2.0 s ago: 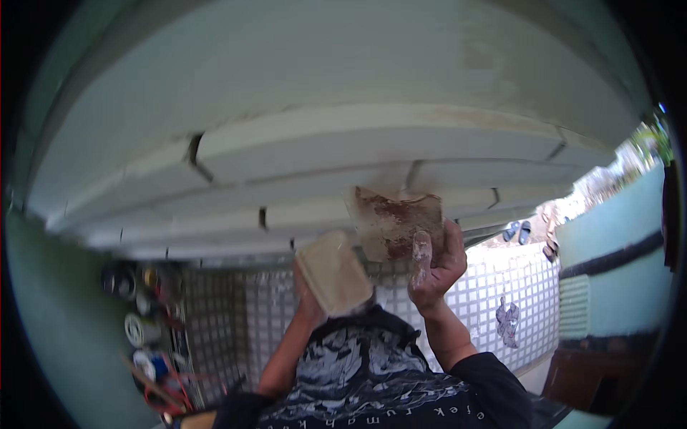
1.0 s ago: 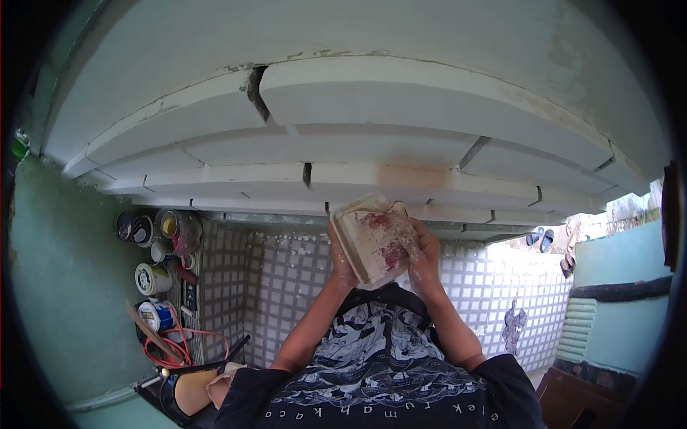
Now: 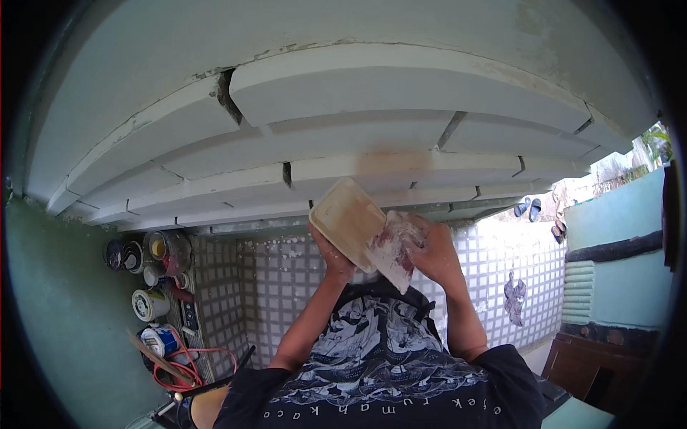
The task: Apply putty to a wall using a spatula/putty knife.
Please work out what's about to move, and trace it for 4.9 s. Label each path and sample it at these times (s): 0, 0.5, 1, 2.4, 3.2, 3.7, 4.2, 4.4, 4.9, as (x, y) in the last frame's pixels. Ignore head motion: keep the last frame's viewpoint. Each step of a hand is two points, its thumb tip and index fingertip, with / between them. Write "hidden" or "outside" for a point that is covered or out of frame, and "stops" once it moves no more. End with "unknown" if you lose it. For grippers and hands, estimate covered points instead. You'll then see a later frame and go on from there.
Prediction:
rectangular plastic putty tub: (350, 225) (354, 230) (358, 231) (353, 236) (352, 239) (357, 238) stops
red putty-covered scraper: (394, 246) (391, 228) (372, 233) (458, 190) (602, 89) (609, 94) (606, 89) (582, 57) (587, 65)
left hand: (306, 227)/(329, 202) (312, 232)/(332, 209) (317, 231)/(340, 210) (313, 230)/(336, 208) (307, 229)/(335, 209) (316, 228)/(342, 210) (317, 230)/(345, 213) (323, 227)/(351, 209) (323, 228)/(349, 213)
right hand: (409, 240)/(410, 219) (407, 225)/(406, 203) (382, 244)/(386, 224) (471, 207)/(486, 190) (595, 109)/(614, 97) (597, 112)/(622, 107) (594, 110)/(616, 98) (568, 87)/(584, 70) (578, 89)/(594, 72)

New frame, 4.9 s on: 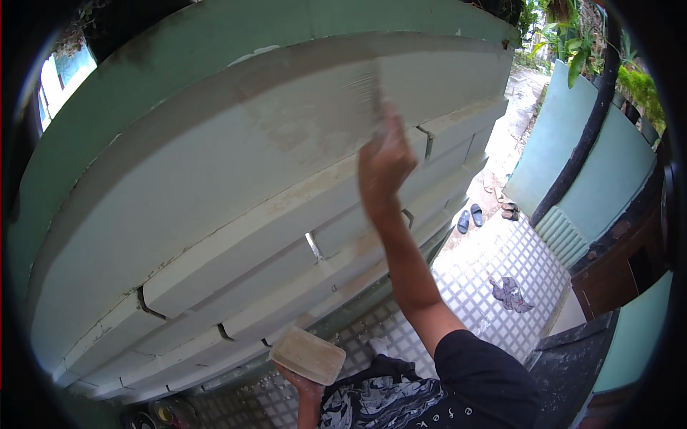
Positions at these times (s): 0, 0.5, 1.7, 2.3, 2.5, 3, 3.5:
rectangular plastic putty tub: (308, 356) (306, 355) (303, 355) (301, 358) (304, 355) (284, 351) (276, 362)
red putty-covered scraper: (379, 102) (416, 117) (374, 113) (404, 116) (262, 195) (284, 317) (278, 364)
left hand: (272, 361)/(287, 339) (270, 361)/(285, 338) (270, 364)/(284, 340) (265, 363)/(279, 340) (269, 362)/(285, 339) (247, 363)/(261, 334) (246, 377)/(262, 347)
right hand: (384, 133)/(388, 102) (416, 134)/(430, 118) (378, 134)/(390, 112) (398, 139)/(411, 113) (287, 220)/(276, 196) (303, 320)/(299, 298) (288, 367)/(279, 351)

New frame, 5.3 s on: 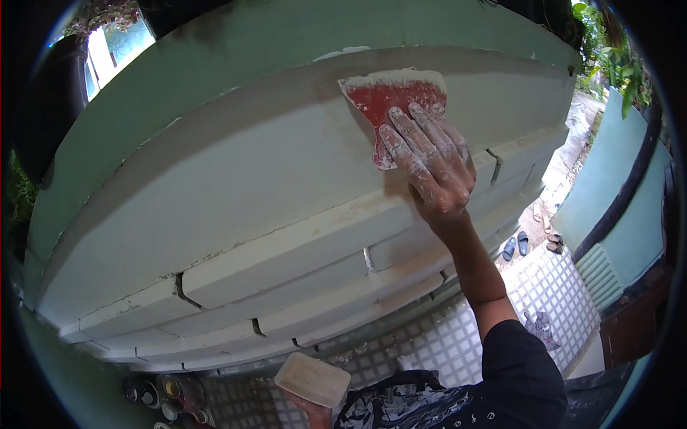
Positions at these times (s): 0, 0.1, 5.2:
red putty-covered scraper: (394, 109) (393, 106) (202, 238)
right hand: (403, 157)/(385, 140) (398, 152)/(382, 140) (260, 250)/(229, 242)

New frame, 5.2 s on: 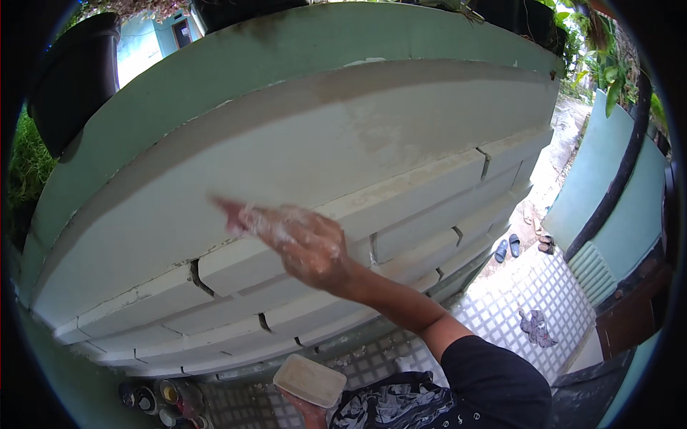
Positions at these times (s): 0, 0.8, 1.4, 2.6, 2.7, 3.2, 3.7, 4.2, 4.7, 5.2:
rectangular plastic putty tub: hidden (311, 381) (314, 374) (309, 356) (308, 354) (312, 370) (308, 373) (311, 373) (315, 374) (318, 374)
red putty-covered scraper: (236, 213) (318, 173) (251, 261) (318, 356) (320, 354) (395, 256) (379, 144) (443, 152) (354, 170) (340, 176)
right hand: (288, 228)/(263, 216) (355, 187)/(341, 170) (299, 278)/(277, 266) (326, 349)/(322, 338) (327, 342)/(320, 333) (417, 273)/(425, 251) (372, 174)/(374, 140) (437, 181)/(451, 149) (367, 203)/(363, 169) (360, 211)/(356, 173)

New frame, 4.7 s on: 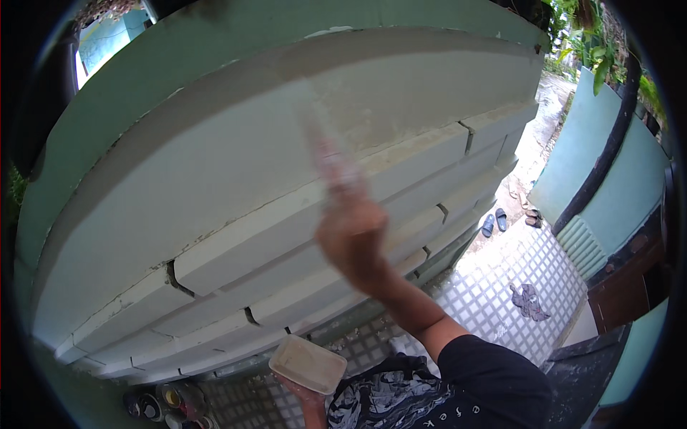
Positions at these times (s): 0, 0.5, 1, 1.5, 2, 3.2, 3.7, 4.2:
red putty-covered scraper: (326, 150) (312, 157) (302, 160) (281, 175) (331, 146) (287, 159) (361, 157) (305, 165)
right hand: (343, 185)/(336, 148) (337, 194)/(329, 153) (343, 188)/(330, 153) (333, 200)/(316, 173) (357, 172)/(354, 139) (322, 192)/(302, 161) (378, 183)/(377, 157) (345, 195)/(337, 172)

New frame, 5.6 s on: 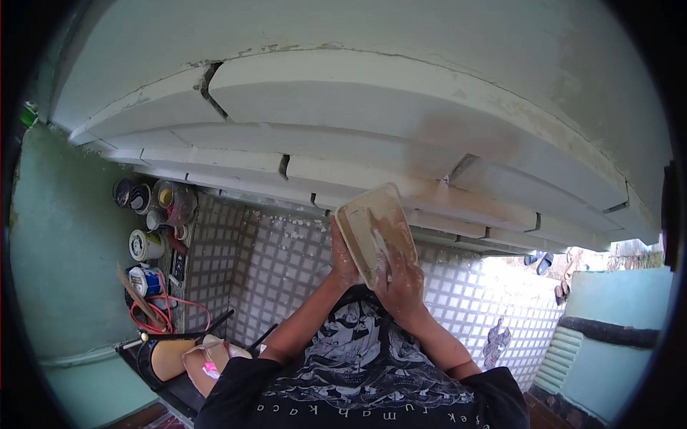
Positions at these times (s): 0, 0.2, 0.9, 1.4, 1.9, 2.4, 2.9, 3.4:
rectangular plastic putty tub: (375, 231) (372, 230) (384, 235) (368, 239) (336, 245) (304, 249) (295, 256) (279, 252)
red putty-covered scraper: (381, 245) (374, 249) (394, 245) (383, 246) (369, 244) (337, 248) (641, 157) (633, 150)
left hand: (326, 219)/(367, 209) (325, 219)/(363, 207) (338, 226)/(374, 211) (322, 236)/(356, 216) (292, 236)/(329, 216) (267, 241)/(299, 221) (257, 238)/(290, 223) (244, 234)/(275, 220)
right hand: (384, 261)/(387, 244) (380, 265)/(382, 247) (410, 251)/(410, 232) (401, 251)/(406, 234) (377, 256)/(387, 239) (350, 257)/(366, 231) (631, 179)/(662, 180) (615, 159)/(651, 165)

